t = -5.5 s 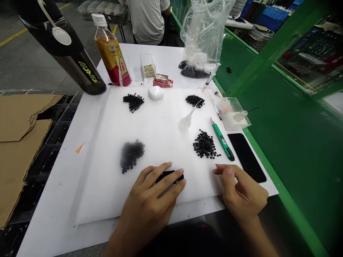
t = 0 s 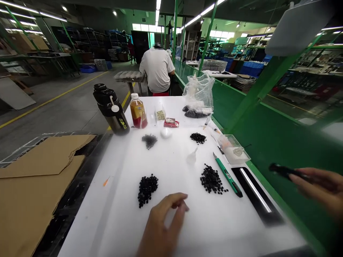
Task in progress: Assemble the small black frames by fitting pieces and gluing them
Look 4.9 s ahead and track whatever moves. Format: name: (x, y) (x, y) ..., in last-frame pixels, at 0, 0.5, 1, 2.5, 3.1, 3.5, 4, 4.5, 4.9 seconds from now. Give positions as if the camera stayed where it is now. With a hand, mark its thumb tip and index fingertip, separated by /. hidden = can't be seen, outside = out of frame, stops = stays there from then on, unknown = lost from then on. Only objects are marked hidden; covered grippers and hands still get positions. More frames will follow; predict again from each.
small black oblong frame: (289, 173) (189, 206) (188, 206) (185, 204) stops
tiny black piece: hidden hidden (206, 167) hidden (198, 215) stops
left hand: (181, 208)/(187, 201) (182, 213)/(190, 201) (186, 218)/(193, 204) (183, 223)/(191, 201) (185, 224)/(191, 202) (185, 225)/(190, 202) (183, 224)/(190, 204) (185, 224)/(193, 207) (185, 223)/(192, 204)
right hand: (289, 176)/(295, 171) (204, 171)/(200, 171) (208, 165)/(208, 168) (208, 225)/(196, 217) (205, 222)/(198, 219) (209, 221)/(197, 218) (208, 224)/(197, 217) (205, 221)/(195, 213) (205, 220)/(199, 217)

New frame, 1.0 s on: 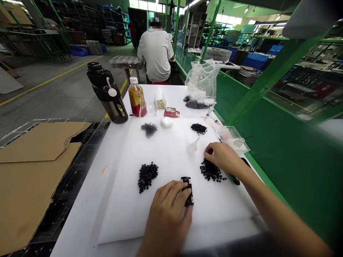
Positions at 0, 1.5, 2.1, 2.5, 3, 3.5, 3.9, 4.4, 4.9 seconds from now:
tiny black piece: (205, 156) hidden (196, 199) (196, 197) (196, 198) (196, 199) (196, 199) hidden hidden
right hand: (207, 154)/(207, 157) (206, 208)/(194, 201) (203, 205)/(196, 203) (206, 205)/(195, 202) (205, 208)/(195, 201) (202, 204)/(194, 198) (203, 204)/(197, 201) (204, 203)/(195, 200) (205, 204)/(191, 198)

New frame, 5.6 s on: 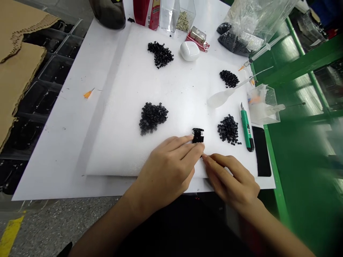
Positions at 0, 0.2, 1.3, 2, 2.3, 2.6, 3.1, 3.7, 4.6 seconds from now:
left hand: (192, 158)/(206, 147) (192, 159)/(206, 147) (173, 175)/(191, 167) (185, 155)/(201, 131) (182, 159)/(205, 133) (184, 157)/(204, 137) (182, 155)/(201, 134) (180, 154)/(199, 137) (185, 154)/(212, 143)
right hand: (211, 168)/(204, 158) (222, 162)/(217, 151) (202, 154)/(204, 157) (214, 160)/(207, 158) (212, 159)/(213, 160) (214, 163)/(210, 159) (204, 160)/(195, 158) (205, 165)/(194, 158) (219, 161)/(219, 152)

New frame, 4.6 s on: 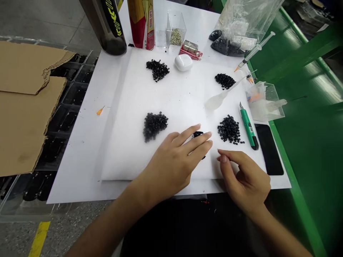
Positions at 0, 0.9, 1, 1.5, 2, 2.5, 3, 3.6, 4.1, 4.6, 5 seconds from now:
small black oblong frame: (199, 142) (193, 150) (194, 149) (195, 148) (195, 148) (195, 148) (195, 148) (188, 152) (191, 155) stops
translucent glue bottle: (215, 102) (216, 99) (230, 96) (254, 147) (250, 147) (248, 147) (248, 148) (253, 151) (249, 151) stops
left hand: (187, 156)/(212, 144) (195, 156)/(199, 152) (196, 154)/(200, 151) (195, 151)/(201, 148) (195, 151)/(200, 148) (195, 152)/(200, 148) (194, 152)/(200, 148) (190, 155)/(195, 159) (190, 157)/(196, 161) stops
right hand: (221, 161)/(219, 152) (210, 102)/(213, 92) (223, 96)/(220, 90) (255, 131)/(255, 147) (244, 133)/(244, 149) (244, 133)/(241, 144) (243, 133)/(241, 144) (252, 136)/(259, 157) (244, 137)/(249, 158) (240, 137)/(248, 158) (241, 136)/(251, 158)

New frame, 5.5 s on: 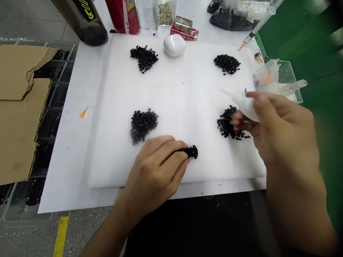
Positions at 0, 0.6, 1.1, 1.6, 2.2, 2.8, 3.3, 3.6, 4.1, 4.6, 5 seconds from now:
small black oblong frame: (186, 152) (184, 154) (183, 153) (190, 151) (188, 152) (185, 155) (184, 153) (180, 153) (181, 153) (192, 152) (196, 160)
translucent glue bottle: (248, 107) (210, 95) stops
thin metal needle tool: (320, 77) (316, 75) (313, 73) (252, 125) (229, 137) (223, 149) (268, 115) (291, 98) (323, 74) (340, 69) (340, 69)
left hand: (184, 158)/(190, 158) (180, 161)/(198, 159) (182, 159)/(195, 151) (185, 157)/(191, 153) (185, 159)/(190, 156) (184, 161)/(187, 167) (184, 160)/(187, 164) (183, 163)/(202, 159) (184, 163)/(205, 158) (186, 158)/(199, 147) (184, 158)/(196, 160)

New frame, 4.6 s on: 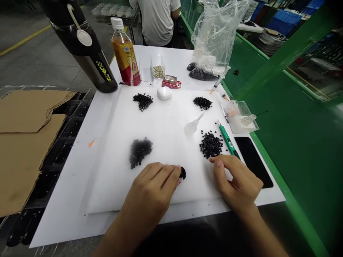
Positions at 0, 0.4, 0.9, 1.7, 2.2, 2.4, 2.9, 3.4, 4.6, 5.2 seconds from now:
small black oblong frame: (180, 173) (181, 179) (184, 179) (185, 180) (188, 188) (189, 190) (192, 187) (191, 187) (189, 187) (182, 173)
left hand: (175, 178)/(184, 168) (172, 178)/(180, 178) (185, 179)/(179, 179) (184, 180)/(180, 181) (185, 186)/(183, 187) (186, 188)/(183, 188) (187, 187)/(186, 186) (187, 188)/(185, 187) (184, 184)/(184, 185) (181, 185)/(190, 175)
right hand: (216, 164)/(211, 162) (213, 171)/(208, 170) (193, 188)/(194, 177) (190, 189)/(193, 177) (196, 194)/(195, 184) (196, 195)/(195, 189) (196, 192)/(199, 178) (194, 193)/(197, 187) (196, 196)/(199, 183) (202, 172)/(201, 181)

